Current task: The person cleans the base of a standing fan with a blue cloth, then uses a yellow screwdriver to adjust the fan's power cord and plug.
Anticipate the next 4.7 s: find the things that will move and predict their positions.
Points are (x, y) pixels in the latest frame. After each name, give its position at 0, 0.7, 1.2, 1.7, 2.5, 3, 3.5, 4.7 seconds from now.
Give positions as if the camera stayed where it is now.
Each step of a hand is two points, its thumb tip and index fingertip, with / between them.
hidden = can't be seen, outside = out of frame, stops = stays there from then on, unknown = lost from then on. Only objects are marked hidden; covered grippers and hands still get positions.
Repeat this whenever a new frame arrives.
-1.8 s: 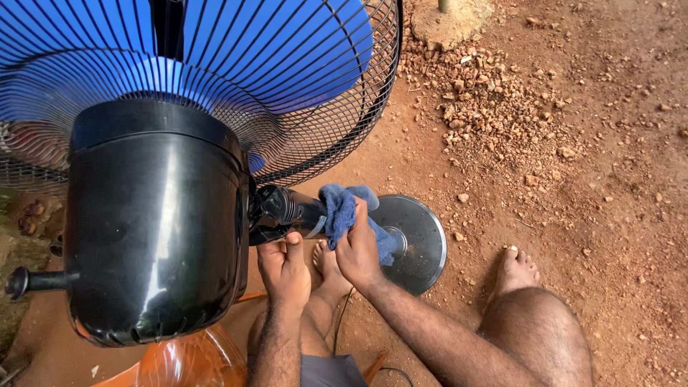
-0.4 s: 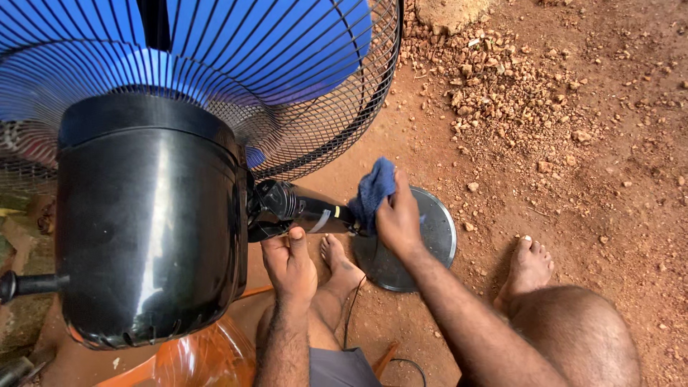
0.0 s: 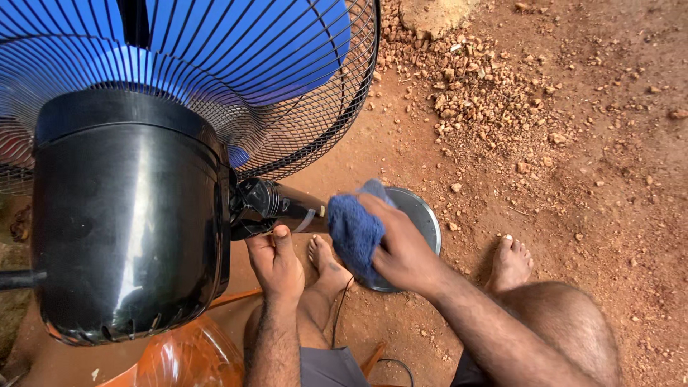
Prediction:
blue cloth: (353, 231) (340, 235) (357, 263) (341, 255) (352, 248) (360, 244) (317, 250) (356, 287)
yellow screwdriver: hidden hidden (398, 217) (388, 220) (393, 220) (374, 210) (334, 240) (351, 233)
left hand: (281, 229)/(273, 213) (314, 246)/(311, 235) (347, 259)/(328, 232) (318, 230)/(325, 227) (333, 263)/(336, 239) (348, 268)/(358, 251) (301, 225)/(281, 205) (297, 213)/(294, 205)
right hand: (352, 234)/(339, 198) (358, 242)/(348, 209) (387, 233)/(380, 214) (389, 236)/(383, 204) (375, 230)/(365, 222) (362, 219)/(360, 194) (332, 256)/(324, 221) (333, 238)/(323, 217)

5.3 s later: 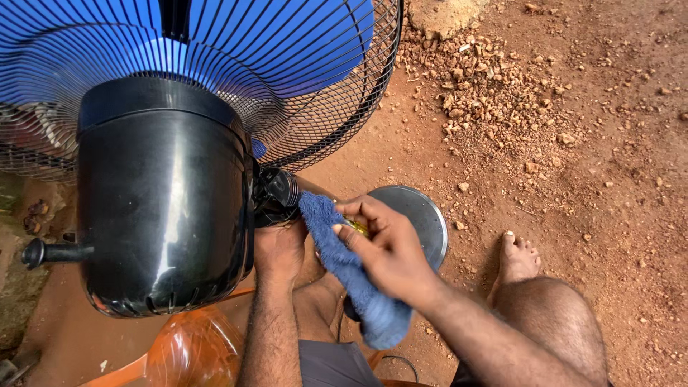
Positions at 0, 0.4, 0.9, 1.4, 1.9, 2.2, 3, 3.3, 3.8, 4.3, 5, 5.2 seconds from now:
blue cloth: (355, 274) (357, 274) (335, 252) (366, 254) (340, 255) (382, 270) (336, 238) (357, 259) (346, 254) (348, 255) (372, 279) (352, 274)
yellow screwdriver: (357, 227) (361, 227) (369, 222) (377, 218) (359, 228) (362, 227) (368, 225) (370, 224) (364, 226) (366, 226) (365, 231) (365, 232)
black standing fan with blue blades: (166, 187) (175, 190) (184, 182) (178, 187) (176, 186) (173, 189) (184, 185) (185, 188) (180, 194) (179, 193) (181, 188) (185, 189)
left hand: (305, 209)/(303, 200) (316, 211)/(318, 207) (316, 210)/(318, 204) (317, 207)/(316, 203) (318, 211)/(316, 204) (322, 209)/(318, 204) (322, 211)/(321, 207) (327, 212)/(328, 207) (320, 213)/(320, 216) (323, 215)/(322, 209) (328, 215)/(327, 209) (325, 229)/(324, 212)
right hand: (335, 228)/(333, 208) (343, 234)/(338, 217) (346, 238)/(349, 226) (362, 222)/(358, 207) (349, 241)/(341, 216) (356, 221)/(343, 210) (352, 242)/(343, 215) (356, 235)/(348, 216) (361, 242)/(352, 225) (357, 240)/(349, 216) (353, 225)/(343, 212) (346, 234)/(342, 214)

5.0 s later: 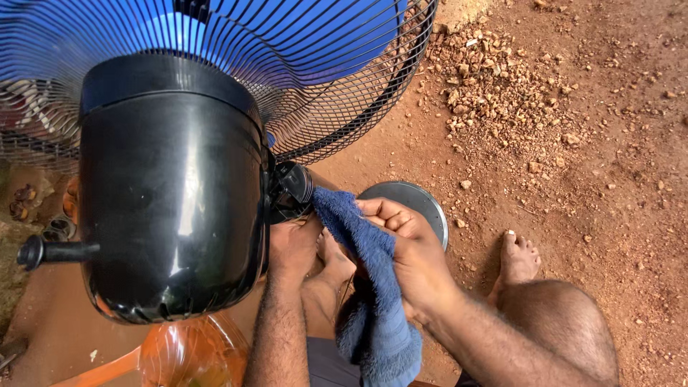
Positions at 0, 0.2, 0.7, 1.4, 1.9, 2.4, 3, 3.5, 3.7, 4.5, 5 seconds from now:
blue cloth: (376, 279) (356, 274) (357, 261) (379, 273) (355, 262) (362, 268) (376, 265) (343, 231) (346, 250) (366, 263) (370, 258)
yellow screwdriver: (370, 230) (370, 231) (371, 225) (377, 225) (371, 225) (371, 228) (389, 226) (386, 227) (384, 228) (379, 230) (389, 224)
left hand: (328, 211)/(327, 205) (324, 225)/(324, 207) (324, 211)/(325, 204) stops
right hand: (358, 223)/(347, 209) (350, 233)/(346, 212) (364, 238)/(359, 215) (358, 229)/(348, 212) (357, 237)/(350, 223) (357, 237)/(350, 223) (371, 236)/(362, 218) (365, 247)/(349, 210) (358, 241)/(352, 216) (365, 241)/(355, 224) (368, 231)/(357, 214)

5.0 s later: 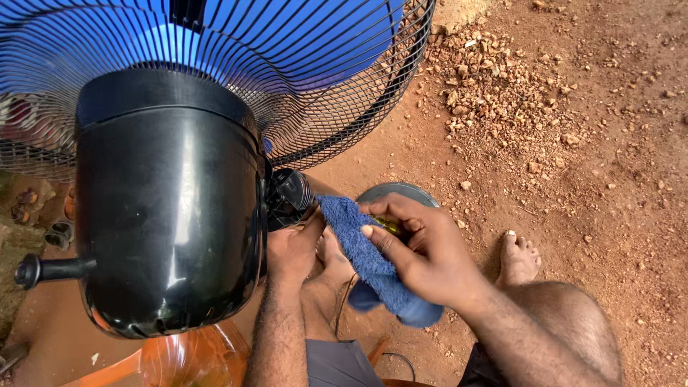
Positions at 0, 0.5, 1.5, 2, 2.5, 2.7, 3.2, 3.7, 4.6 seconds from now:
blue cloth: (368, 260) (385, 274) (370, 274) (355, 248) (377, 270) (345, 247) (350, 249) (339, 244) (349, 255)
yellow screwdriver: (387, 226) (382, 226) (373, 228) (375, 224) (377, 220) hidden hidden hidden (372, 236)
black standing fan with blue blades: (171, 191) (172, 190) (172, 189) (166, 190) (164, 191) (170, 186) (166, 191) (166, 189) (167, 172)
left hand: (323, 211)/(324, 207) (326, 211)/(324, 207) (326, 211)/(325, 205) (325, 209)/(325, 203) (320, 209)/(319, 205) (320, 208)/(319, 201) (319, 209)/(318, 202) (320, 210)/(320, 204) (324, 256)/(312, 240)
right hand: (366, 233)/(355, 215) (363, 223)/(347, 214) (355, 230)/(338, 209) (360, 231)/(343, 200) (359, 232)/(340, 209) (369, 245)/(344, 203) (367, 239)/(349, 203) (363, 245)/(342, 205) (362, 250)/(366, 220)

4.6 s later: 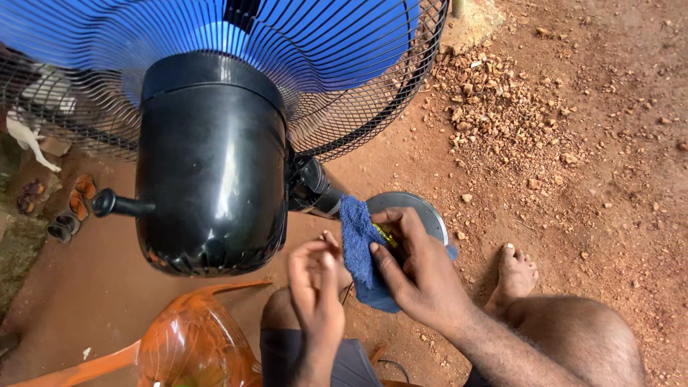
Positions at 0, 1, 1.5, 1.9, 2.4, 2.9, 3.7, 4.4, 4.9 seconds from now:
blue cloth: (363, 253) (335, 309) (353, 276) (359, 272) (351, 243) (352, 232) (344, 248) (348, 245) (345, 254)
yellow screwdriver: (385, 235) (392, 262) (385, 280) (420, 256) (393, 267) (401, 265) (376, 252) (379, 280) (381, 251)
left hand: (336, 256)/(324, 241) (305, 260)/(317, 252) (345, 287)/(351, 265) (330, 287)/(333, 267) (321, 264)/(322, 243) (333, 224)/(301, 201) unknown
right hand: (375, 248)/(380, 220) (402, 273)/(384, 265) (390, 295)/(380, 282) (399, 264)/(413, 253) (378, 264)/(377, 244) (376, 252)/(383, 234) (361, 252)/(358, 230) (360, 271)/(367, 259) (355, 243)/(377, 236)

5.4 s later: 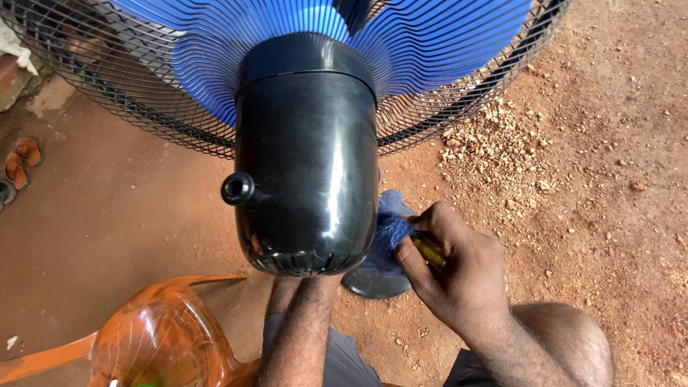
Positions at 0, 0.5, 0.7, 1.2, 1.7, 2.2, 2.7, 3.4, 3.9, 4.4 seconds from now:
blue cloth: (389, 234) (391, 224) (397, 234) (385, 217) (379, 226) (393, 224) (389, 218) (385, 222) (389, 249) hidden
yellow screwdriver: (427, 250) (420, 275) (436, 276) (434, 259) (431, 242) (429, 225) (423, 242) (414, 266) hidden hidden
right hand: (398, 240)/(417, 234) (406, 269)/(403, 250) (418, 269)/(417, 246) (417, 257)/(400, 223) (393, 229)/(388, 206) (415, 236)/(414, 211) (403, 243)/(400, 212) (395, 252)/(404, 234) (387, 208)/(392, 199) (386, 223)/(391, 216)

